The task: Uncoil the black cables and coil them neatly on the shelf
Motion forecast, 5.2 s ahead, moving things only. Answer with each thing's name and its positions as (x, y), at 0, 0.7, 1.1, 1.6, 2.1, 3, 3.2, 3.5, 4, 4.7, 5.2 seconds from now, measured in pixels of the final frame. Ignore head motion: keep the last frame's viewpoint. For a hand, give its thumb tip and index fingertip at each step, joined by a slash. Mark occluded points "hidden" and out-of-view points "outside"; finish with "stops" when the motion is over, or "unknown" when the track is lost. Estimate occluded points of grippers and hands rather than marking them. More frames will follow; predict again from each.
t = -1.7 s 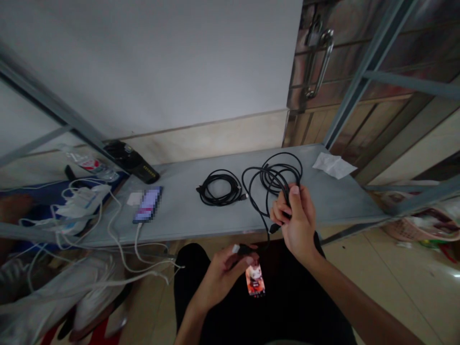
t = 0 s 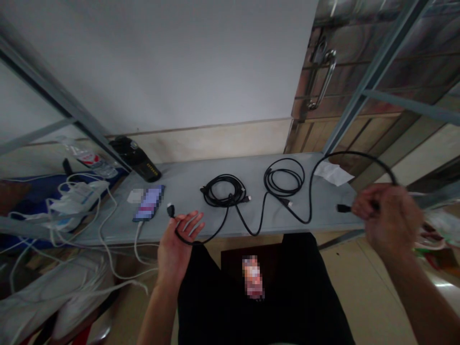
black cable: (264, 206) (235, 211) (237, 195) (223, 173) (224, 171) (226, 178) (225, 179) (226, 178) (226, 182) stops
left hand: (176, 216)/(184, 219) (222, 208)/(231, 205) (223, 188)/(233, 187) (219, 167)/(215, 169) (214, 178)/(212, 176) (215, 182)/(207, 168) (215, 182)/(208, 168) (215, 180)/(208, 168) (215, 181)/(213, 171) (229, 186)/(229, 194) (227, 191)/(226, 187)
right hand: (386, 185)/(370, 197) (228, 238)/(228, 234) (230, 229)/(228, 222) (227, 189)/(216, 187) (222, 193)/(229, 188) (227, 203)/(230, 193) (227, 200)/(230, 194) (224, 201)/(226, 194) (222, 206)/(225, 196) (229, 207)/(228, 195) (260, 293)/(257, 272)

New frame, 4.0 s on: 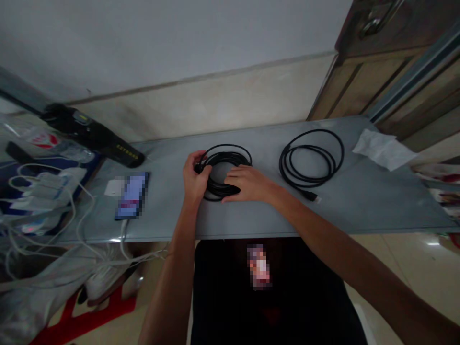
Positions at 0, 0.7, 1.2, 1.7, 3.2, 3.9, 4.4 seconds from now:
black cable: (225, 168) (225, 176) stops
black cable: (310, 160) (310, 160) (310, 160) (310, 160) (318, 164) (286, 213) (310, 244)
left hand: (210, 167)/(206, 153) (229, 177)/(229, 185) (225, 187)/(225, 179) (221, 185)/(221, 179) (238, 191)/(231, 179) (343, 249)/(333, 239) (317, 262)/(293, 235)
right hand: (222, 202)/(225, 187) (231, 204)/(229, 189) (268, 282)/(265, 259) unknown

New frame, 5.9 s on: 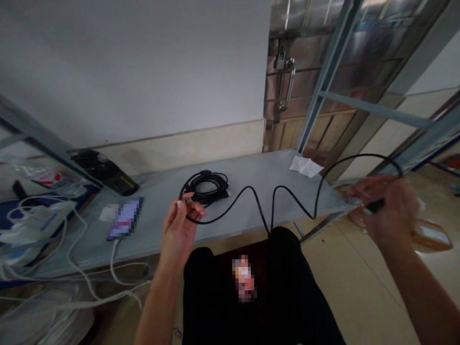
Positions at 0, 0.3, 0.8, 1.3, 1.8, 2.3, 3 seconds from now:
black cable: (273, 203) (263, 203) (252, 205) (242, 188) (212, 177) (207, 179) (210, 183)
left hand: (186, 200)/(192, 195) (213, 201)/(219, 198) (237, 199)/(240, 194) (220, 177)/(229, 183) (204, 180)/(203, 176) (195, 188)/(194, 188) (200, 189)/(197, 183)

